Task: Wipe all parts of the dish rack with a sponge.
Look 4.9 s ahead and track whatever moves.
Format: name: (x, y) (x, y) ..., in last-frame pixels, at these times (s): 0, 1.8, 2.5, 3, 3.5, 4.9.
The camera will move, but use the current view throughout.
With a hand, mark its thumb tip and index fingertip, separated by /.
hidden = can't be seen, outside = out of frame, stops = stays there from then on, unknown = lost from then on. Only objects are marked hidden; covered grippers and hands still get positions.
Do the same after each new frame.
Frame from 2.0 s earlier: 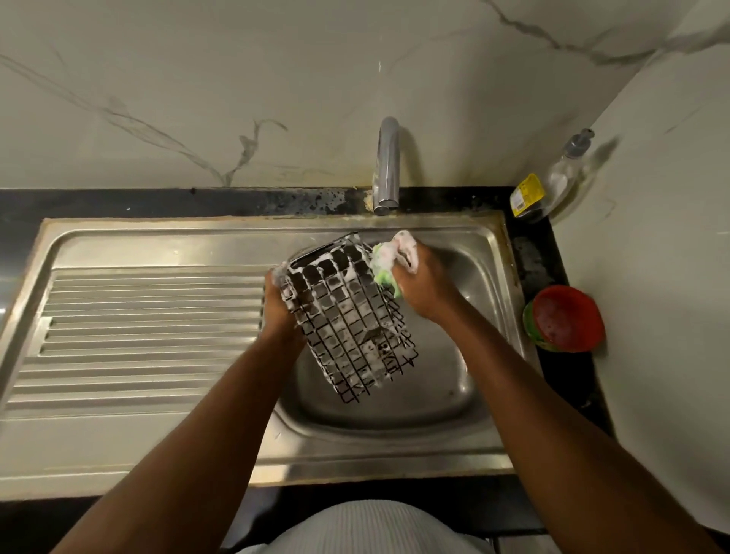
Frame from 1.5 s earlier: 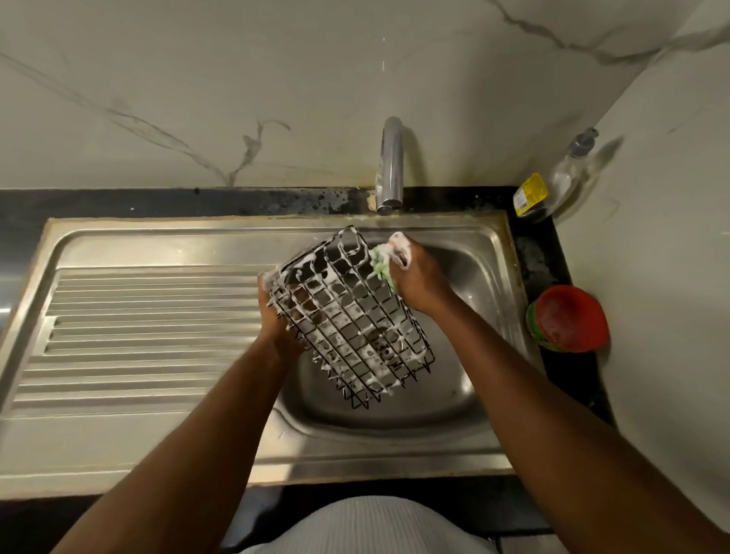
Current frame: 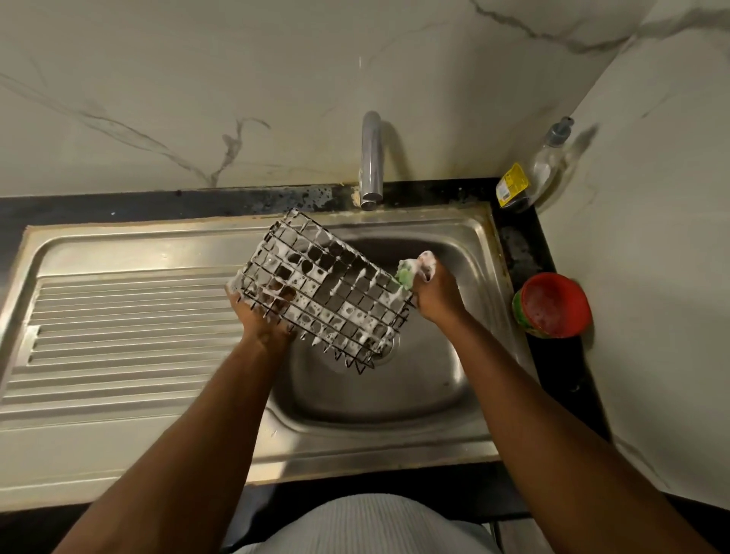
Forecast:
black wire dish rack: (326, 291) (322, 274) (323, 269) (328, 271) (341, 265) (352, 328)
green soapy sponge: (411, 272) (409, 286) (403, 299) (363, 316) (359, 332) (337, 277)
left hand: (238, 278)/(281, 270) (243, 291)/(276, 288) (239, 292)/(268, 301) (262, 242)/(291, 258) (266, 237)/(308, 242) (317, 246)/(353, 265)
right hand: (412, 274)/(414, 268) (409, 292)/(405, 283) (409, 304)/(411, 293) (364, 318)/(364, 304) (360, 335)/(359, 326) (345, 284)/(345, 263)

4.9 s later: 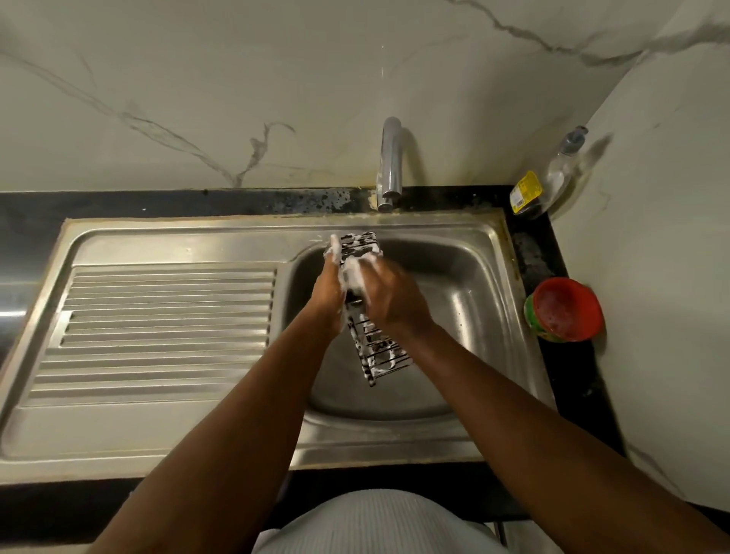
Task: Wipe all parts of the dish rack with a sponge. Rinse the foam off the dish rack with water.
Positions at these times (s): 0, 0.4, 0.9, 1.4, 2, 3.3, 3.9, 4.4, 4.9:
black wire dish rack: (367, 322) (369, 317) (366, 316) (355, 310) (377, 320) (369, 301) (384, 298) stops
green soapy sponge: (355, 273) (409, 269) (397, 255) (403, 293) (454, 298) (463, 293) (542, 284) (561, 302) (557, 308)
left hand: (336, 243)/(369, 262) (337, 245)/(343, 257) (327, 247)/(329, 264) (303, 249)/(301, 266) (397, 265)/(379, 281) (398, 341)/(410, 330) (469, 314)/(465, 296) (484, 326)/(477, 309) (395, 302)/(388, 284)
right hand: (362, 280)/(362, 260) (411, 276)/(418, 267) (401, 263)/(413, 238) (404, 304)/(412, 283) (460, 306)/(458, 292) (466, 296)/(465, 285) (550, 298)/(560, 277) (564, 303)/(576, 289) (429, 243)/(431, 263)

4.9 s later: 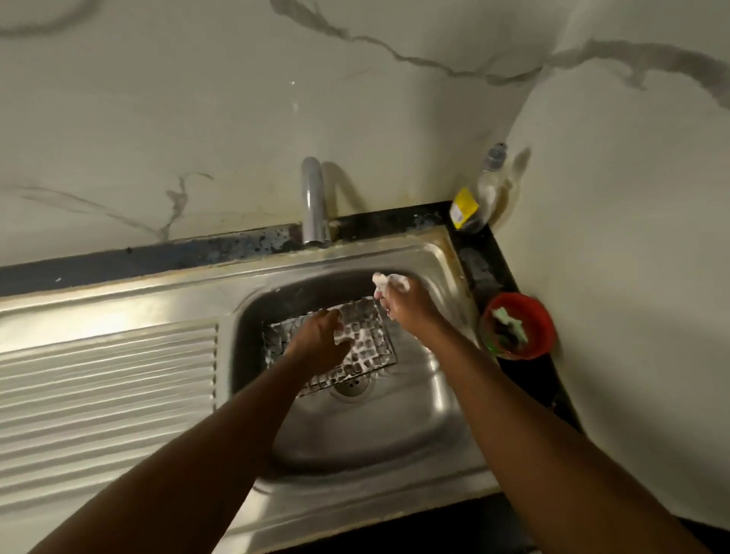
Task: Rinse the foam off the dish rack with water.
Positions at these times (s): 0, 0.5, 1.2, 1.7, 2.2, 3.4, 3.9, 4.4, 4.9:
black wire dish rack: (351, 345) (351, 345) (325, 340) (313, 335) (296, 366) (292, 346) (306, 337) (293, 359) (283, 328)
left hand: (351, 340)/(342, 320) (309, 346)/(297, 327) (351, 385)/(341, 374) (338, 363)/(341, 364) (289, 319)/(300, 328) (280, 325)/(291, 339) (291, 302)/(306, 310) (291, 293)/(307, 316) (275, 304)/(291, 318)
right hand: (374, 276)/(379, 297) (335, 238)/(341, 259) (322, 250)/(338, 237) (305, 289)/(307, 291) (317, 283)/(311, 282) (330, 263)/(335, 270) (335, 269)/(352, 259) (306, 280)/(322, 278) (326, 268)/(327, 276)

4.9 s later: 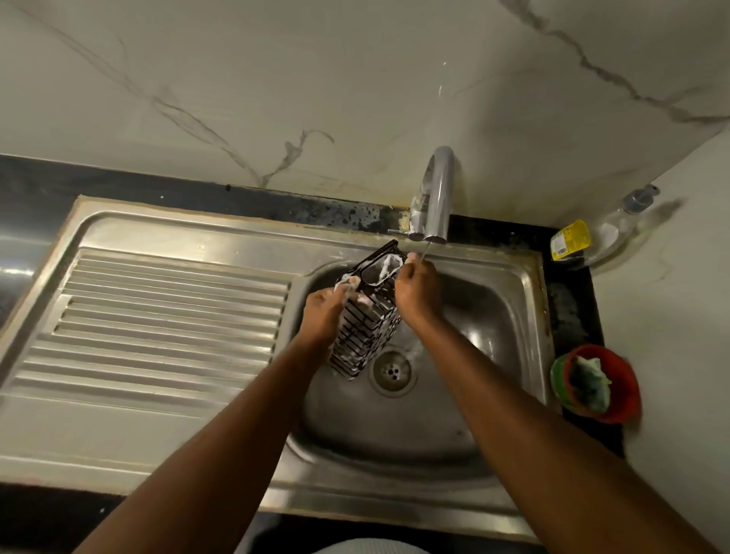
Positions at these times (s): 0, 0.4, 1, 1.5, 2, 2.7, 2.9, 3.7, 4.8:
black wire dish rack: (371, 311) (368, 323) (367, 328) (385, 315) (368, 335) (360, 337) (366, 331) (364, 329) (389, 321)
left hand: (356, 282)/(369, 301) (353, 297)/(364, 287) (368, 277)/(383, 280) (365, 284)/(363, 307) (366, 273)/(355, 312) (341, 265)/(345, 306) (350, 266)/(350, 299) (337, 269)/(338, 307) (338, 299)/(337, 331)
right hand: (410, 260)/(406, 268) (385, 278)/(407, 258) (373, 309)/(385, 270) (410, 272)/(399, 281) (380, 268)/(384, 288) (365, 274)/(393, 278) (395, 271)/(404, 291) (393, 275)/(415, 280) (425, 248)/(422, 285)

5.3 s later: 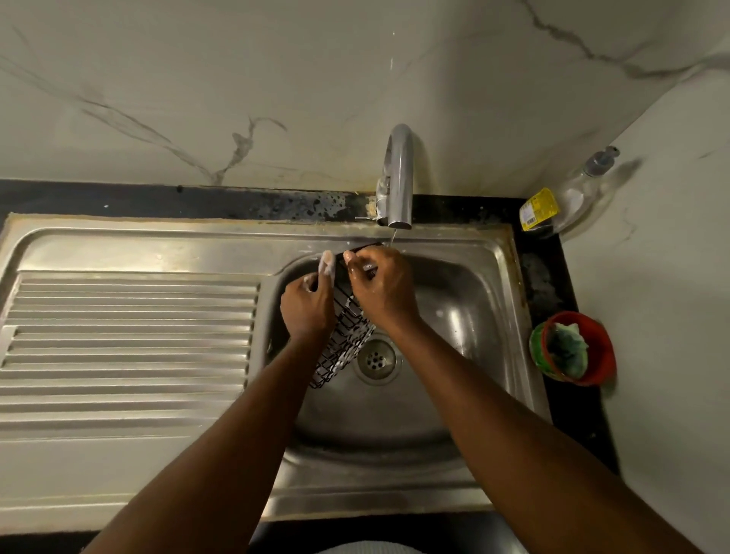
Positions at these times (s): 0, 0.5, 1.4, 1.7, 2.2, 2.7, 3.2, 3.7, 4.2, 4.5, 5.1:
black wire dish rack: (344, 322) (353, 314) (359, 314) (361, 308) (357, 322) (352, 316) (355, 309) (354, 317) (361, 317) (350, 317) (353, 335)
left hand: (328, 257)/(333, 293) (337, 254)/(336, 296) (306, 276)/(318, 293) (329, 261)/(330, 293) (325, 262)/(324, 306) (319, 257)/(319, 302) (313, 256)/(319, 293) (314, 262)/(316, 304) (319, 261)/(319, 301) (296, 267)/(305, 309) (333, 288)/(334, 308)
right hand: (351, 253)/(357, 266) (378, 252)/(395, 260) (357, 231)/(372, 254) (352, 230)/(387, 246) (346, 257)/(358, 269) (349, 255)/(350, 271) (378, 252)/(375, 289) (348, 264)/(355, 273) (401, 277)/(395, 297) (347, 260)/(362, 281) (393, 288)/(389, 298)

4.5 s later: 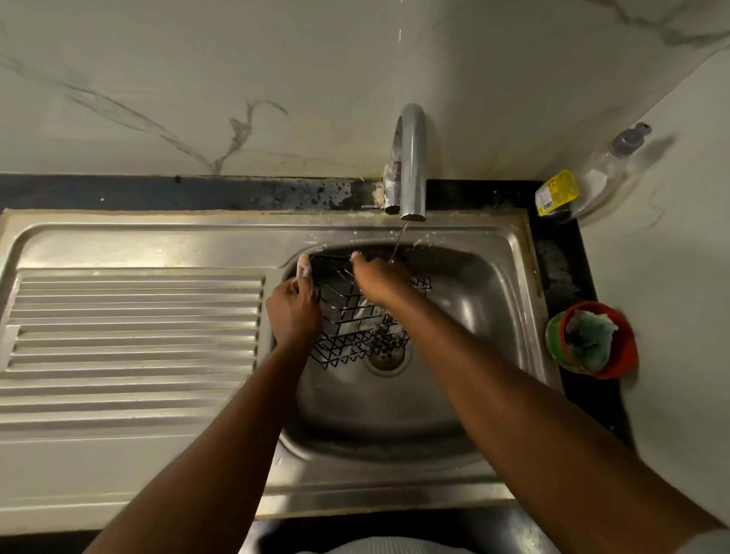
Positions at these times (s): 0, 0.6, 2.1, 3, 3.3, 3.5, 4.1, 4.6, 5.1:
black wire dish rack: (358, 311) (362, 329) (384, 276) (380, 279) (379, 281) (384, 281) (387, 283) (389, 287) (385, 301)
left hand: (301, 260)/(312, 304) (341, 281)/(342, 302) (411, 254)/(339, 211) (391, 250)/(384, 222) (436, 307)/(434, 262) (388, 268)/(355, 222) (394, 255)/(364, 216) (429, 343)/(430, 240) (410, 342)/(397, 234)
right hand: (354, 251)/(370, 272) (402, 279)/(398, 289) (466, 217)/(437, 244) (429, 263)/(427, 266) (438, 243)/(428, 257) (437, 255)/(438, 269) (436, 262)/(433, 265) (437, 258)/(431, 268) (429, 257)/(417, 249)

